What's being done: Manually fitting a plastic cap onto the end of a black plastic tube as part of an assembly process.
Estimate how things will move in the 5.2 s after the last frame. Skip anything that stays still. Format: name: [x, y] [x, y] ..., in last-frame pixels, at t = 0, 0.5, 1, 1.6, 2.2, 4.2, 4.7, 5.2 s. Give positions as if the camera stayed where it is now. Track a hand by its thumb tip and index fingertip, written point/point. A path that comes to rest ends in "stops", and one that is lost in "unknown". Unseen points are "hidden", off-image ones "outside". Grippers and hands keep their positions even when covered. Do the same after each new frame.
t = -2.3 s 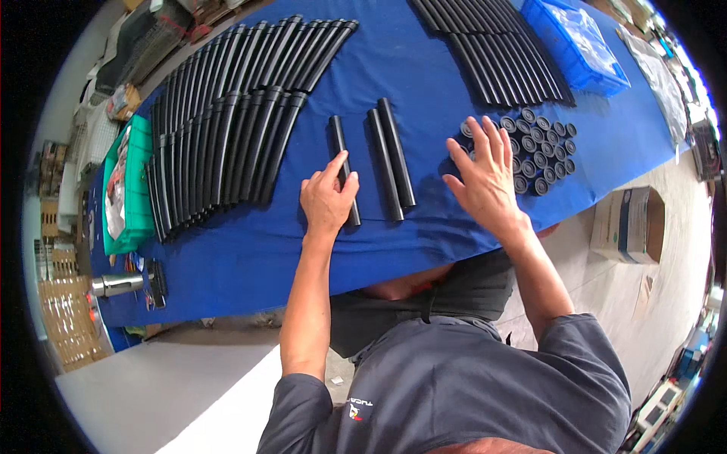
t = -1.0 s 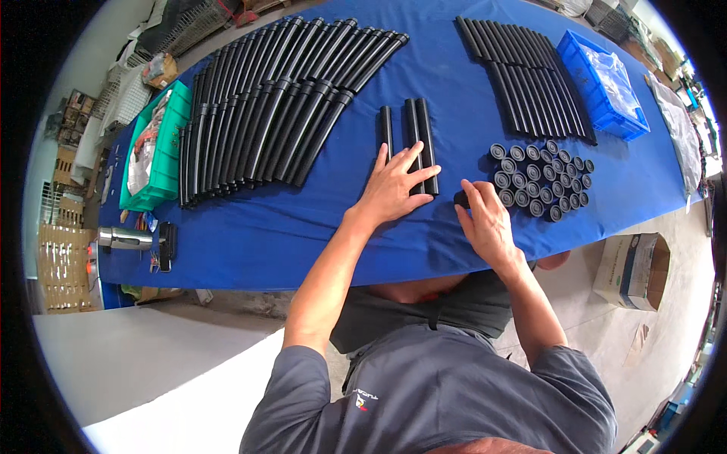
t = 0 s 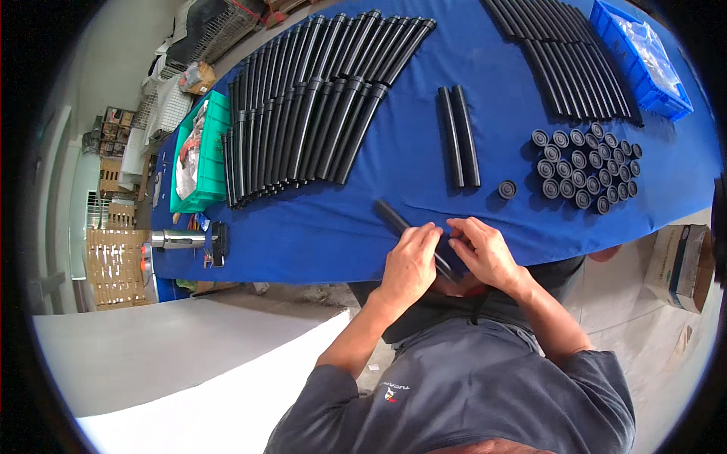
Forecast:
black plastic tube: [417, 241] [410, 234] [426, 237] [401, 230] [417, 237] [389, 226] [393, 221] [402, 222]
round black plastic cap: [507, 190] [507, 190] [507, 190] [507, 190] [507, 190] [457, 226] [459, 224] [468, 226]
left hand: [426, 252]/[438, 229] [399, 242]/[408, 225] [412, 247]/[422, 225] [367, 223]/[374, 211] [407, 244]/[417, 221] [427, 227]/[414, 212] [430, 223]/[417, 210] [396, 220]/[396, 207]
right hand: [454, 242]/[452, 221] [456, 238]/[445, 222] [448, 247]/[439, 222] [447, 255]/[440, 220] [450, 250]/[444, 223] [455, 238]/[454, 213] stops

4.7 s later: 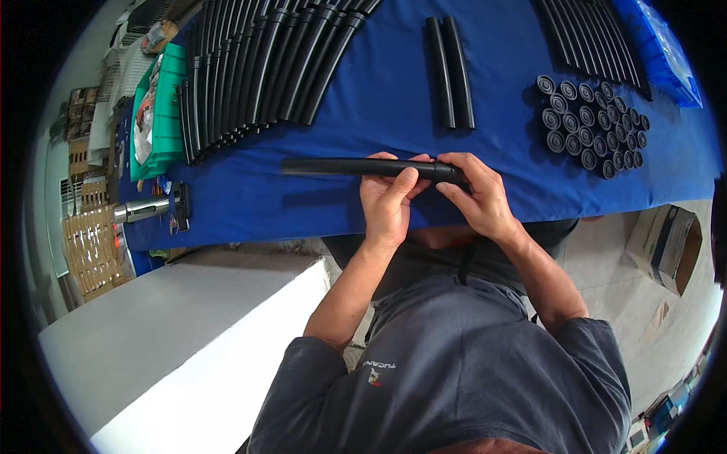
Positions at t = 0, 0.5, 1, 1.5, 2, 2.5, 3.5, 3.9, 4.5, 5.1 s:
black plastic tube: [369, 167] [380, 167] [373, 169] [377, 169] [375, 170] [382, 167] [380, 170] [384, 168] stops
round black plastic cap: [448, 173] [458, 174] [440, 178] [438, 178] [437, 183] [442, 182] [449, 185] [457, 187] stops
left hand: [413, 169]/[398, 154] [373, 166]/[373, 150] [360, 168]/[358, 145] [358, 171]/[361, 157] [357, 169]/[359, 152] [360, 167]/[370, 151] [379, 170]/[375, 154] [384, 168]/[380, 152] stops
right hand: [442, 187]/[442, 159] [438, 185]/[442, 162] [426, 189]/[431, 163] [422, 186]/[426, 167] [419, 190]/[423, 167] [425, 190]/[431, 168] [429, 193]/[431, 175] [435, 198]/[438, 172] [437, 191]/[438, 167] [439, 193]/[445, 171]

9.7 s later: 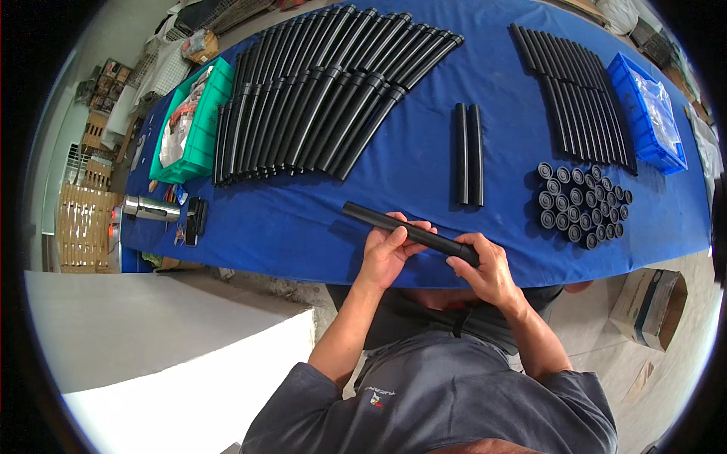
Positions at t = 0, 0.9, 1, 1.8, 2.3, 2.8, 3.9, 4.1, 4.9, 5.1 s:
black plastic tube: [409, 230] [411, 230] [409, 231] [412, 230] [412, 230] [413, 230] [319, 149] [228, 133] [218, 148] [219, 147]
round black plastic cap: [469, 254] [468, 257] [470, 256] [471, 258] [472, 254] [473, 249] [349, 115] hidden hidden hidden
left hand: [402, 228]/[406, 217] [404, 228]/[407, 216] [403, 229]/[406, 217] [402, 226]/[408, 216] [400, 225]/[407, 215] [399, 223]/[403, 213] [326, 176]/[313, 160] [251, 130]/[238, 122] [254, 118]/[243, 115] [263, 114]/[246, 104]
right hand: [450, 261]/[458, 243] [449, 260]/[460, 240] [451, 262]/[460, 244] [452, 259]/[460, 240] [452, 258]/[461, 239] [455, 254]/[461, 237] [455, 259]/[466, 213] [455, 255]/[460, 220] [459, 250]/[461, 230] [462, 252]/[464, 233]

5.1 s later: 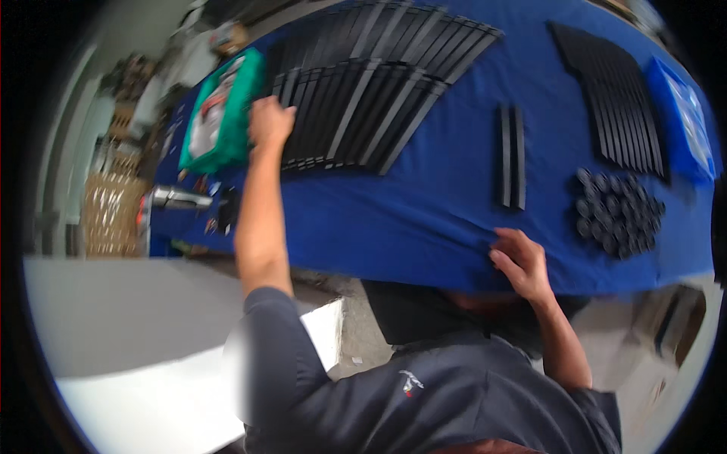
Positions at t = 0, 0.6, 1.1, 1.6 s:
black plastic tube: [504, 155] [504, 155] [461, 147] [461, 148]
left hand: [290, 108]/[272, 99] [482, 163]/[487, 136] [467, 155]/[456, 125] [469, 154]/[463, 132]
right hand: [493, 254]/[496, 234] [481, 251]/[483, 233] [515, 223]/[525, 218] [573, 167]/[572, 163]

